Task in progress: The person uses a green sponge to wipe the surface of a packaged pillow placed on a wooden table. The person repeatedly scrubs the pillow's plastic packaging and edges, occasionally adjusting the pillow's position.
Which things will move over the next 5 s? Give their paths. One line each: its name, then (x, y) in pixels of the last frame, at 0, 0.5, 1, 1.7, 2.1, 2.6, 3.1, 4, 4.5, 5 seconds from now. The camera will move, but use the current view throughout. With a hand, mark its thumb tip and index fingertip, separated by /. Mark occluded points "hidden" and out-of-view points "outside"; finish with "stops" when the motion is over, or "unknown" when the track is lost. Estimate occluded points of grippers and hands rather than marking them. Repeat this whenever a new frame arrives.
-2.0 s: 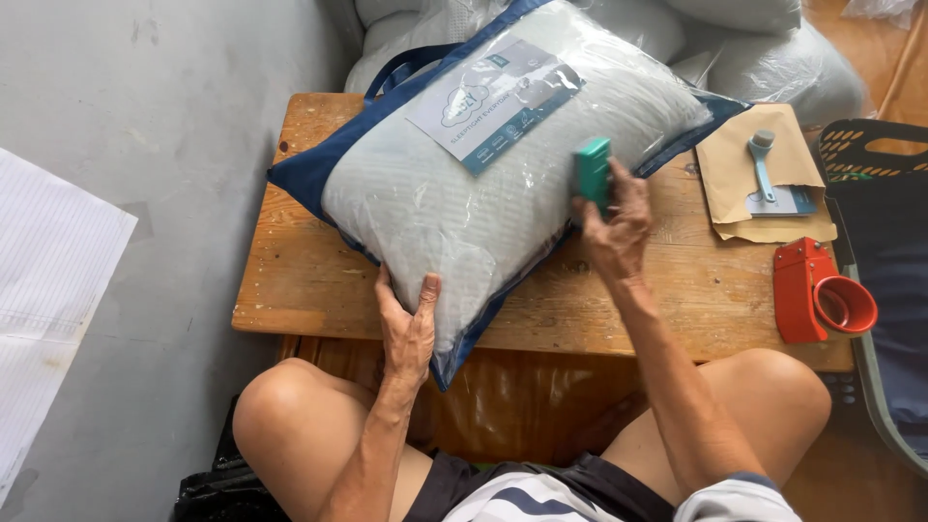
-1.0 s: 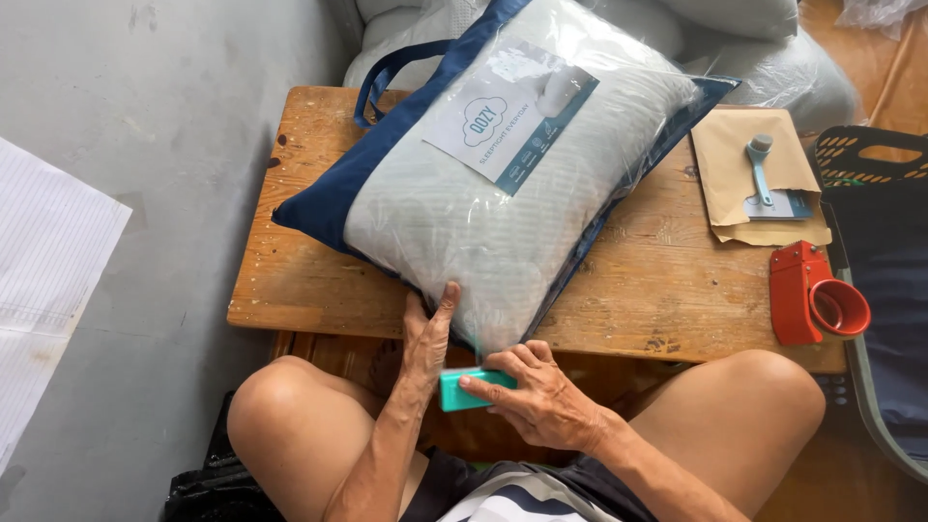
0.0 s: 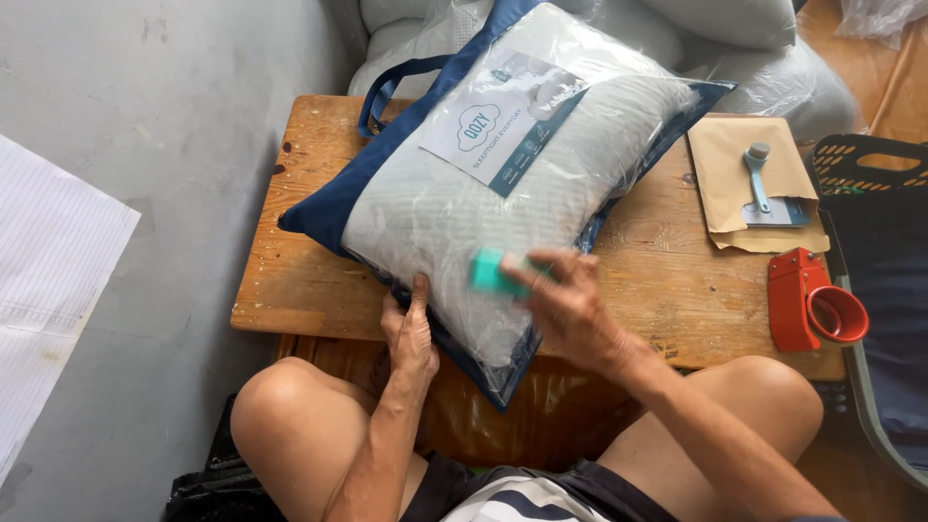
green sponge: (505, 276) (449, 295) (484, 407) (490, 403) (494, 404) (554, 110) (463, 374) (434, 308) (519, 97) (390, 296)
left hand: (424, 267)/(406, 275) (409, 271)/(409, 282) (526, 244)/(490, 175) (575, 290)/(567, 215) (538, 261)/(525, 202) (390, 235)/(388, 253) (385, 240)/(385, 264) (368, 250)/(390, 261) (374, 257)/(396, 273) (333, 252)/(376, 259)
right hand: (523, 297)/(501, 272) (464, 311)/(432, 287) (501, 416)/(470, 390) (503, 414)/(476, 387) (508, 415)/(479, 385) (553, 129)/(564, 91) (475, 385)/(448, 370) (454, 326)/(425, 308) (521, 118)/(526, 77) (407, 312)/(380, 292)

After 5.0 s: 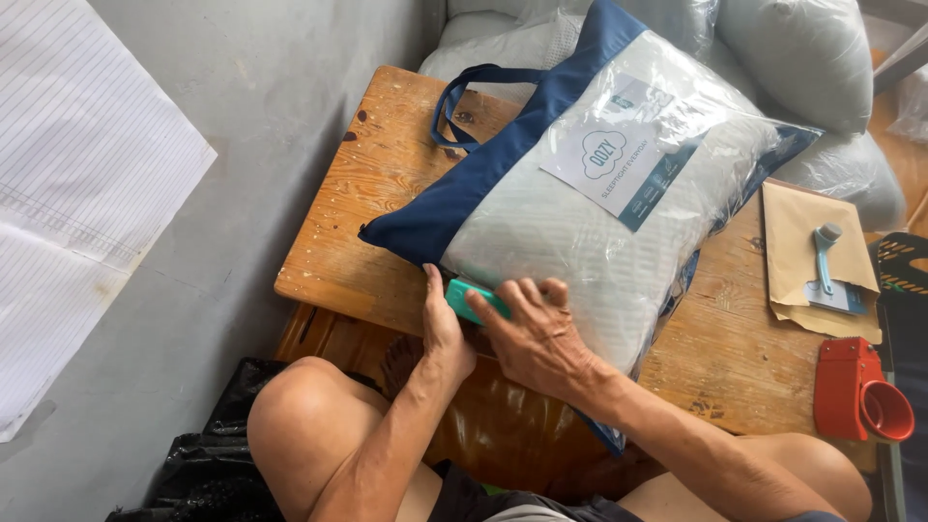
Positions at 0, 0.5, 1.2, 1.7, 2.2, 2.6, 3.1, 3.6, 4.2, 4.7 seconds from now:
green sponge: (477, 302) (530, 201) (533, 150) (444, 266) (458, 290) (487, 306) (576, 363) (577, 111) (532, 129) (486, 201)
left hand: (431, 244)/(456, 257) (457, 250)/(458, 265) (446, 262)/(454, 267) (429, 271)/(456, 277) (430, 272)/(448, 285) (429, 267)/(444, 278) (456, 246)/(434, 262) (463, 238)/(440, 247) (408, 246)/(421, 246) (380, 229)/(415, 224)
right hand: (490, 322)/(469, 295) (532, 228)/(530, 194) (538, 172)/(536, 152) (460, 287)/(435, 263) (481, 307)/(462, 279) (517, 304)/(493, 301) (602, 383)/(554, 331) (582, 133)/(578, 107) (530, 154)/(537, 122) (506, 229)/(485, 191)

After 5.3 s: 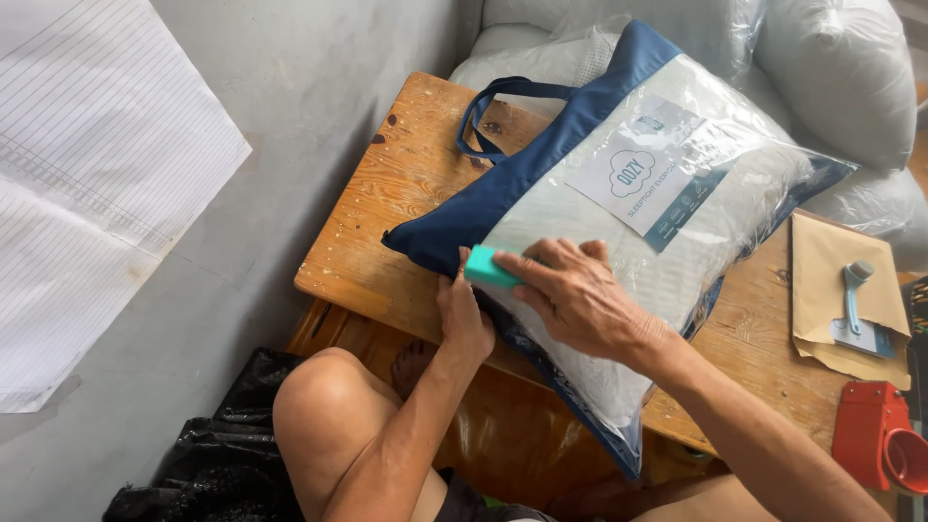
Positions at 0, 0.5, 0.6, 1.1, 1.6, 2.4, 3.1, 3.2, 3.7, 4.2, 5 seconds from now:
pillow in clear and navy bag: (621, 223) (621, 222) (622, 226) (622, 225) (622, 223) (623, 225) (636, 203) (638, 203) (635, 205) (626, 205) (635, 203)
green sponge: (497, 270) (530, 219) (508, 266) (550, 249) (629, 164) (621, 168) (593, 303) (593, 307) (578, 260) (590, 425) (582, 360)
left hand: (474, 228)/(460, 247) (480, 236)/(463, 248) (476, 234)/(467, 248) (479, 236)/(464, 249) (470, 220)/(462, 240) (482, 254)/(512, 254) (498, 265)/(552, 258) (494, 268)/(552, 258) (515, 281)/(516, 301) (491, 278)/(500, 274) (562, 269)/(553, 277)
right hand: (517, 288)/(495, 256) (537, 245)/(528, 213) (526, 288)/(509, 253) (556, 270)/(544, 242) (629, 186)/(642, 147) (637, 191)/(634, 158) (597, 332)/(591, 298) (596, 337)/(590, 303) (584, 287)/(580, 245) (610, 446)/(576, 408) (593, 384)/(580, 343)

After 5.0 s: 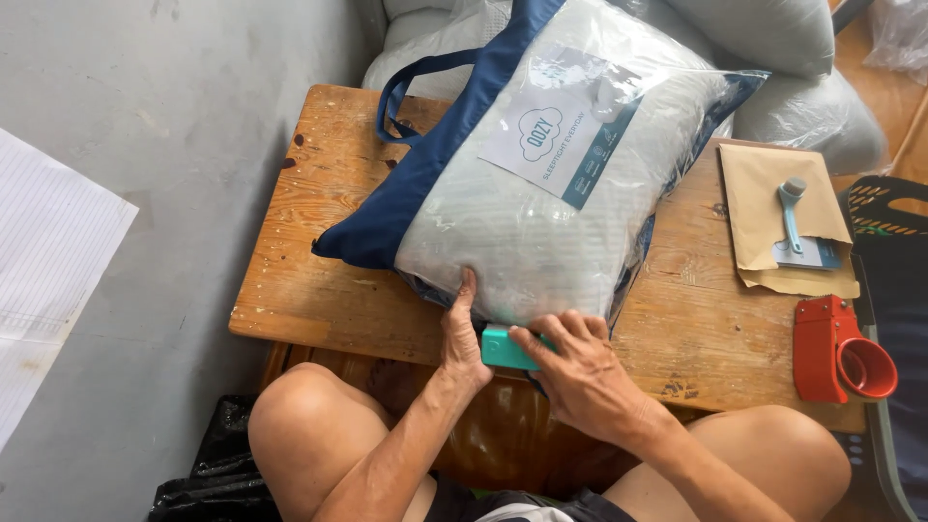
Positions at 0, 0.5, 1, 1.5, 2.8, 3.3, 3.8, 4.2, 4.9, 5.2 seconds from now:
green sponge: (515, 348) (603, 97) (522, 365) (620, 169) (597, 351) (620, 266) (555, 441) (547, 333) (547, 337) (563, 380)
left hand: (473, 262)/(479, 267) (470, 269)/(476, 262) (477, 255)/(482, 271) (502, 270)/(507, 286) (525, 274)/(532, 293) (529, 268)/(531, 286) (541, 289)/(527, 302) (512, 310)/(511, 321) (498, 333)/(488, 342) (487, 324)/(487, 336)
right hand: (532, 369)/(507, 332) (604, 123)/(620, 78) (535, 386)/(519, 343) (621, 194)/(630, 151) (599, 376)/(584, 331) (610, 294)/(624, 254) (570, 466)/(557, 413) (551, 360)/(561, 316) (552, 357)/(553, 321) (584, 397)/(560, 370)

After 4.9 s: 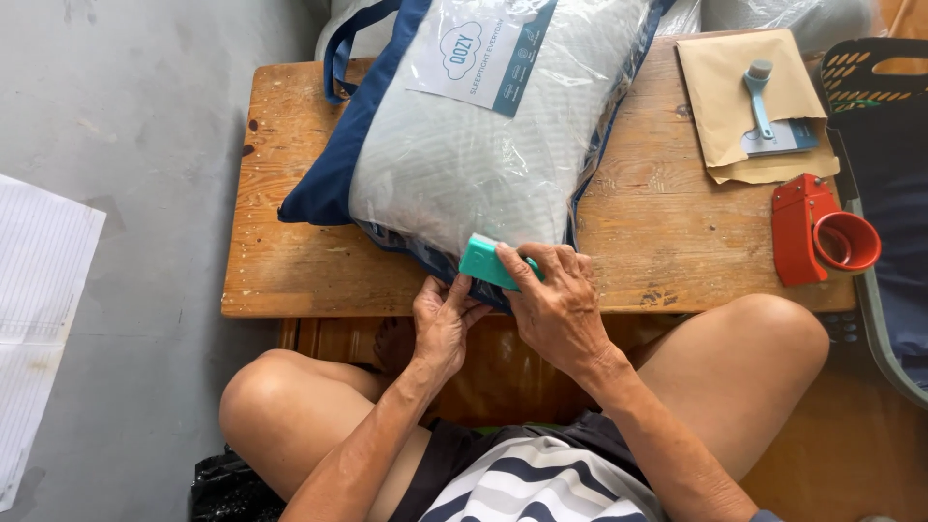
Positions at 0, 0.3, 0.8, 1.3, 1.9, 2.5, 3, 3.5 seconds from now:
pillow in clear and navy bag: (476, 101) (471, 105) (464, 107) (484, 105) (490, 112) stops
green sponge: (496, 264) (528, 305) (511, 287) (551, 369) (484, 270) (546, 338) (498, 378) (498, 347)
left hand: (464, 274)/(459, 285) (450, 267)/(453, 279) (485, 287)/(500, 286) (541, 290)/(536, 320) (449, 260)/(443, 264) (412, 331)/(512, 317) (580, 181)/(534, 86) (470, 139)/(470, 122)
right hand: (507, 283)/(497, 247) (551, 318)/(522, 297) (526, 305)/(513, 268) (554, 390)/(543, 344) (508, 280)/(478, 251) (546, 352)/(537, 315) (502, 394)/(491, 347) (515, 378)/(504, 316)

